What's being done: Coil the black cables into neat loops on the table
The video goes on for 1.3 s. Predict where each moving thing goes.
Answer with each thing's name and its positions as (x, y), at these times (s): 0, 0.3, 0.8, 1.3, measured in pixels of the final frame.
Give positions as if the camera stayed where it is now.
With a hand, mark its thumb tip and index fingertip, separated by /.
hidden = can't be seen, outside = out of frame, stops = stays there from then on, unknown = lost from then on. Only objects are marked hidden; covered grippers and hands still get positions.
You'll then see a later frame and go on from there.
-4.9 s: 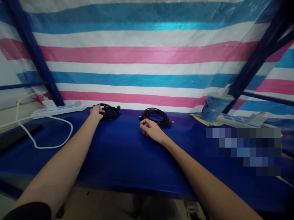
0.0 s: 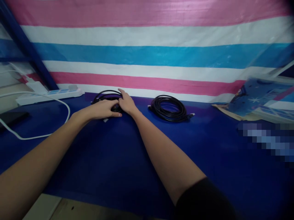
left hand: (123, 113)/(122, 109) (122, 108)/(118, 104) (114, 95)/(114, 94) (129, 99)/(122, 94)
right hand: (118, 99)/(117, 91) (114, 99)/(117, 97) (129, 106)/(127, 103) (156, 117)/(153, 118)

